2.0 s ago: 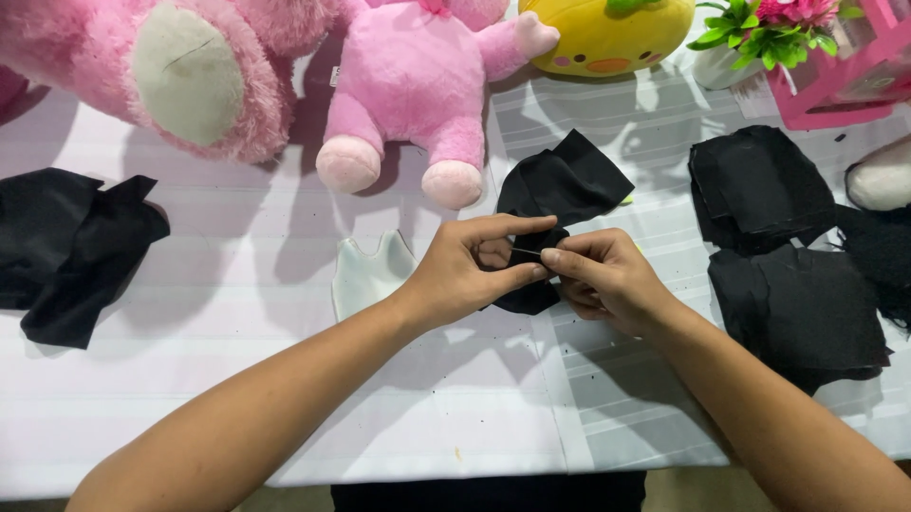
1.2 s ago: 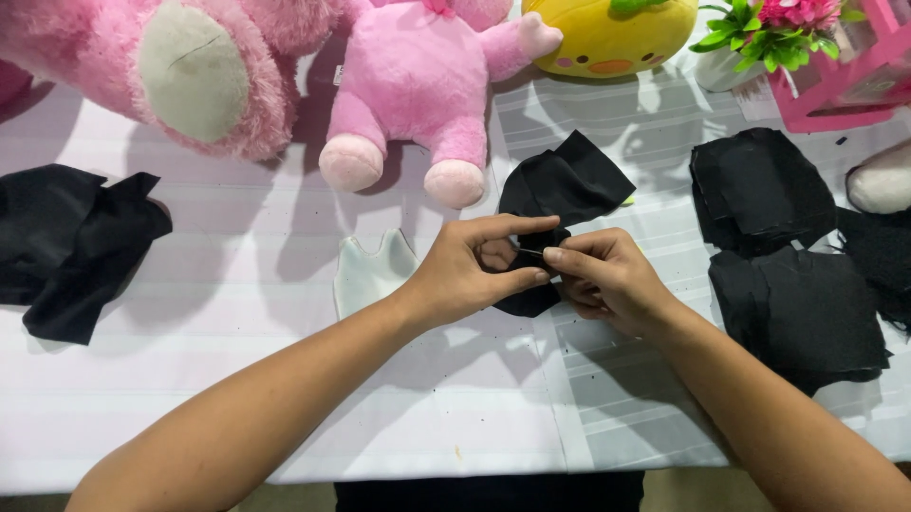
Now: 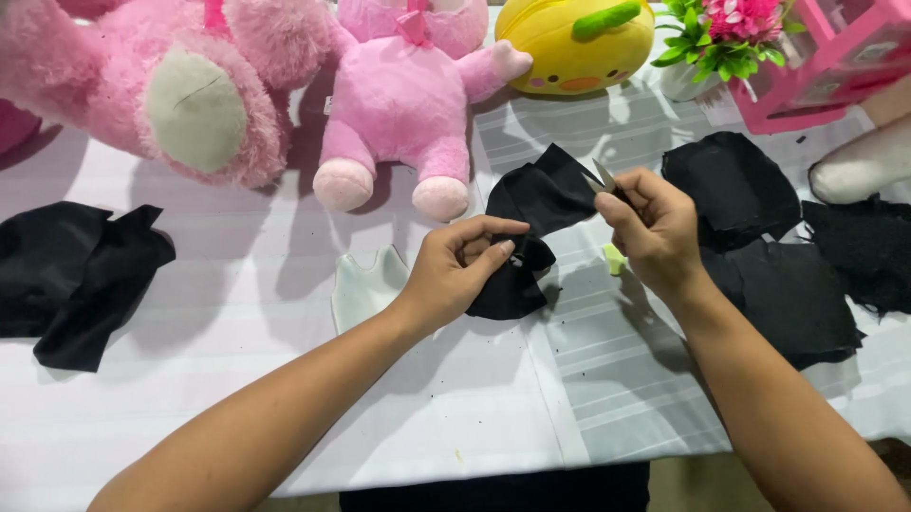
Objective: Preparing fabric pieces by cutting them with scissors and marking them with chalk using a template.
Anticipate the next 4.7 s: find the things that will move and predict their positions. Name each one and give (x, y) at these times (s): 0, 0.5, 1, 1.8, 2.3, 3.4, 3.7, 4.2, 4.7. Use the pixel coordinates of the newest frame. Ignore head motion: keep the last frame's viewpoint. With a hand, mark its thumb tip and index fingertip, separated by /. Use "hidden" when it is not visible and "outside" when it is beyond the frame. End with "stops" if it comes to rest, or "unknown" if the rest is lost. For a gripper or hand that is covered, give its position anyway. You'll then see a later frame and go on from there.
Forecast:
black-handled thread snips: (609, 185) (567, 220) (550, 232) (536, 249) stops
small black fabric cutout: (512, 284) (520, 293) (488, 319) (475, 337) (604, 353) (771, 369) (742, 344) (764, 377) (843, 275)
left hand: (505, 246)/(521, 229) (517, 266)/(536, 243) (474, 293)/(489, 272) (457, 320)/(450, 327) (582, 334)/(602, 343) (744, 339)/(764, 329) (739, 312)/(741, 308) (737, 363)/(743, 363) (820, 286)/(843, 278)
right hand: (604, 199)/(600, 199) (558, 230)/(561, 229) (552, 243)/(554, 238) (585, 371)/(569, 320) (766, 356)/(776, 325) (805, 359)/(783, 336) (775, 349)/(753, 341) (788, 406)/(773, 391) (885, 267)/(877, 243)

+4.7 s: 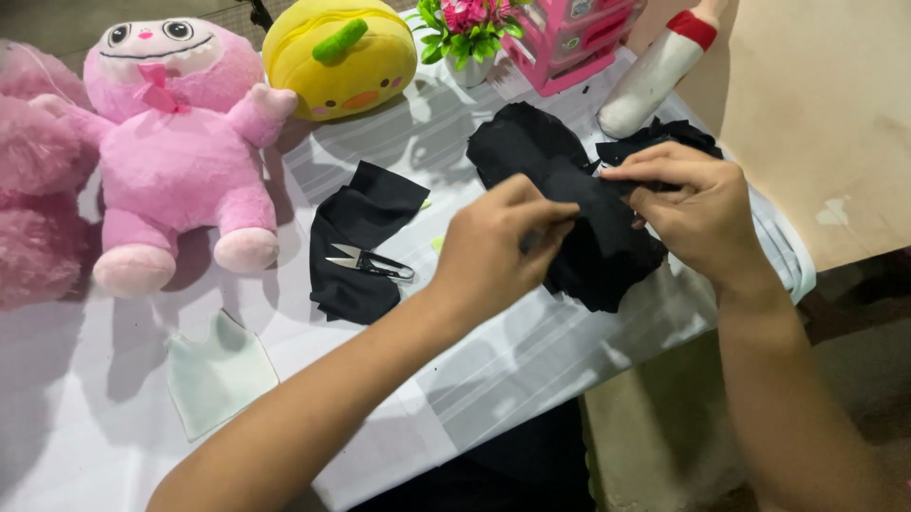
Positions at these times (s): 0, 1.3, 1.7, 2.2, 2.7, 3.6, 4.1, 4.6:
black-handled thread snips: (370, 263) (370, 263) (359, 278) (366, 285) (407, 160) (416, 207) stops
long black fabric strip: (362, 230) (362, 230) (362, 230) (357, 242) (339, 243) (339, 251) stops
left hand: (565, 223)/(578, 211) (332, 340)/(332, 339) (288, 318)/(281, 320) (307, 314)/(304, 316) (268, 310)/(291, 310) (286, 316)/(296, 311) (270, 309)/(287, 305) (269, 297)/(295, 285)
right hand: (622, 188)/(606, 170) (418, 271)/(367, 253) (357, 289)/(354, 270) (371, 288)/(347, 275) (415, 169)/(403, 134) (367, 256)/(310, 232) (353, 218)/(349, 217) (361, 210)/(355, 211)

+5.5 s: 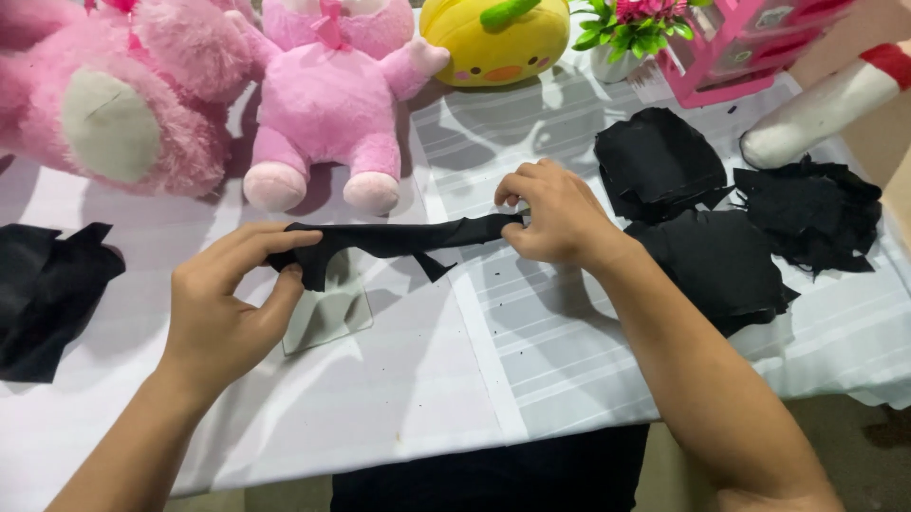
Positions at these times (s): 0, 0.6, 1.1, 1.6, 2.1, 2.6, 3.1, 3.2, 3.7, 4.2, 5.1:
long black fabric strip: (399, 239) (350, 265) (476, 295) (431, 236) (430, 268) (367, 269) (458, 264) (464, 279) (437, 296) (416, 292) (423, 226)
left hand: (291, 263)/(315, 238) (283, 269)/(297, 262) (463, 277)/(497, 283) (342, 177)/(380, 164) (340, 289)/(399, 278) (201, 256)/(249, 221) (309, 237)/(368, 225) (323, 260)/(369, 268) (339, 375)/(365, 356) (387, 391)/(406, 378) (387, 212)/(397, 194)
right hand: (515, 228)/(503, 208) (532, 175)/(519, 151) (453, 282)/(417, 228) (510, 292)/(501, 293) (483, 221)/(489, 233) (514, 271)/(506, 271) (616, 298)/(602, 278) (628, 295)/(611, 279) (538, 197)/(508, 192) (447, 244)/(430, 222) (511, 265)/(501, 260)

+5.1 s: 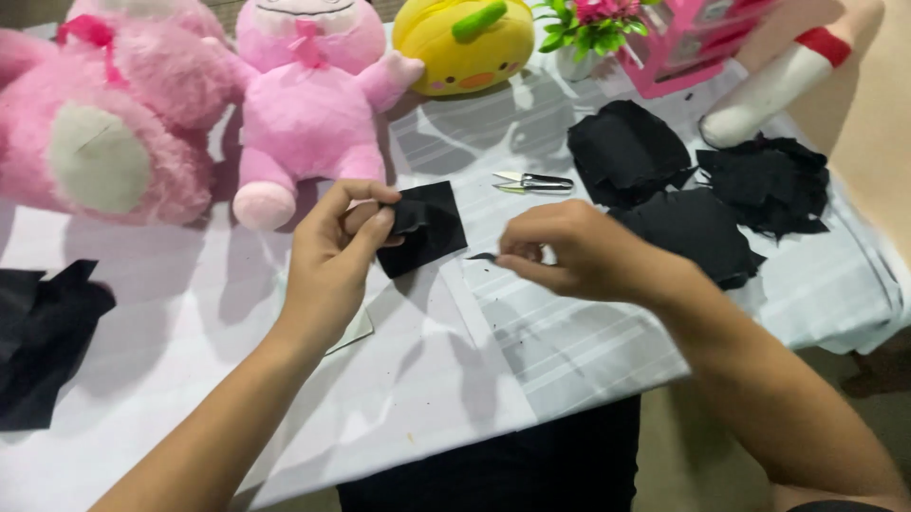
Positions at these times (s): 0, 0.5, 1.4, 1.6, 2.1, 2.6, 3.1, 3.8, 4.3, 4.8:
long black fabric strip: (419, 228) (433, 274) (431, 283) (444, 316) (452, 314) (460, 326) stops
white bodice template: (353, 327) (353, 327) (353, 327) (353, 327) (353, 327) (353, 327) (305, 319) (393, 269) (420, 255) (417, 256)
left hand: (383, 217)/(391, 200) (437, 365)/(458, 342) (465, 386)/(451, 388) (507, 467)/(516, 407) (493, 424)/(510, 381) (357, 313)/(356, 283) (317, 323)/(285, 283) (391, 243)/(392, 218) (372, 258)/(375, 251) (405, 295)/(385, 243)
right hand: (505, 256)/(495, 253) (681, 305)/(643, 265) (487, 188)/(467, 186) (473, 183)/(460, 181) (447, 249)/(435, 227) (479, 175)/(476, 176) (475, 183)/(470, 184) (429, 224)/(408, 180) (463, 224)/(443, 194) (448, 226)/(434, 201)

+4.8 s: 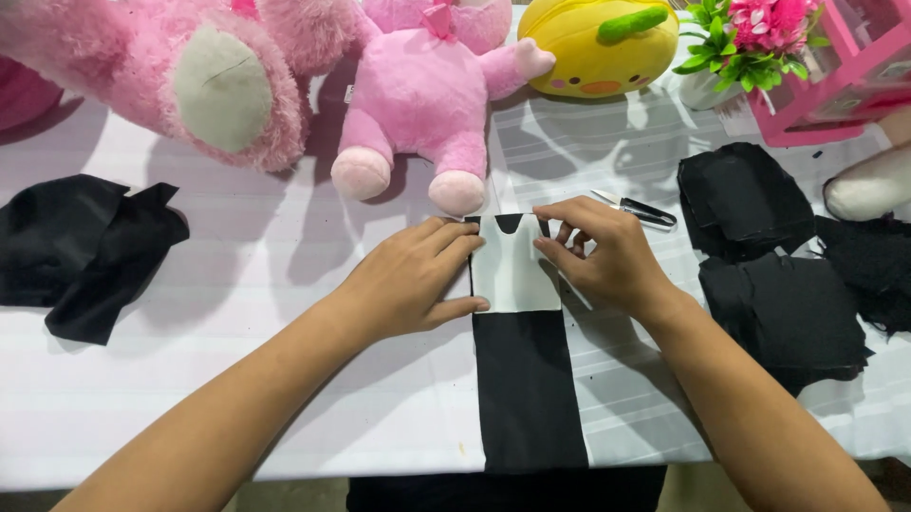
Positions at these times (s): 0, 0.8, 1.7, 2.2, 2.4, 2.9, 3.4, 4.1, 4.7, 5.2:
left hand: (488, 304)/(478, 243) (489, 331)/(479, 216) (488, 334)/(471, 226) (486, 332)/(468, 228) (487, 333)/(469, 229) (488, 331)/(467, 229) (485, 329)/(474, 231) (482, 288)/(479, 251) (492, 286)/(507, 263) (513, 283)/(521, 254)
right hand: (543, 239)/(536, 210) (519, 310)/(511, 255) (513, 305)/(507, 259) (513, 305)/(505, 257) (512, 304)/(506, 257) (512, 303)/(506, 258) (513, 304)/(505, 256) (511, 305)/(508, 242) (527, 283)/(517, 210) (566, 254)/(553, 207)

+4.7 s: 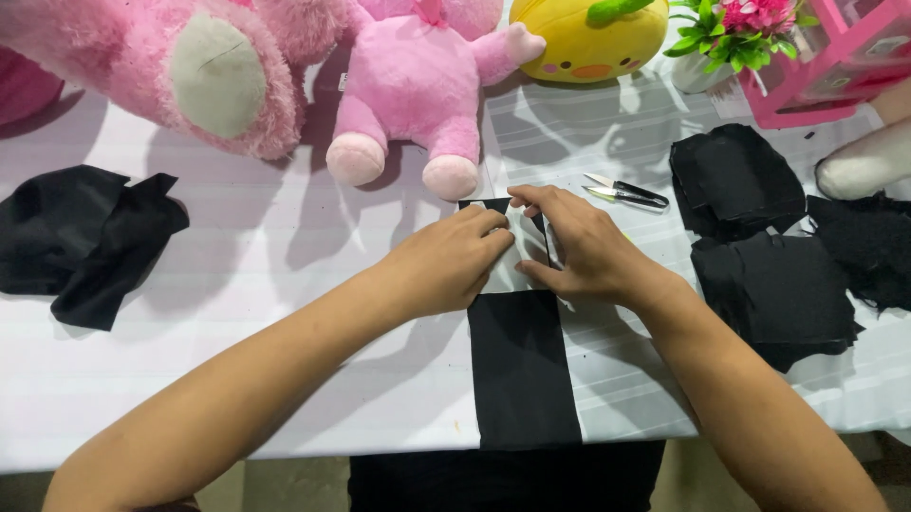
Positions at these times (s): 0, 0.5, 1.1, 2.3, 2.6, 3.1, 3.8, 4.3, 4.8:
yellow-green tailor's chalk: (622, 237) (622, 237) (622, 237) (622, 237) (619, 240) (621, 239) (580, 187) (567, 209) (554, 236)
left hand: (487, 268)/(501, 246) (507, 263)/(514, 235) (503, 266)/(510, 238) (511, 263)/(512, 240) (511, 261)/(516, 233) (511, 259)/(517, 233) stops
right hand: (521, 264)/(509, 191) (557, 233)/(543, 186) (656, 276)/(637, 203) (712, 228)/(695, 189) (631, 254)/(631, 223) (624, 253)/(629, 237) (578, 189)/(588, 186) (557, 207)/(568, 209) (550, 238)/(557, 238)

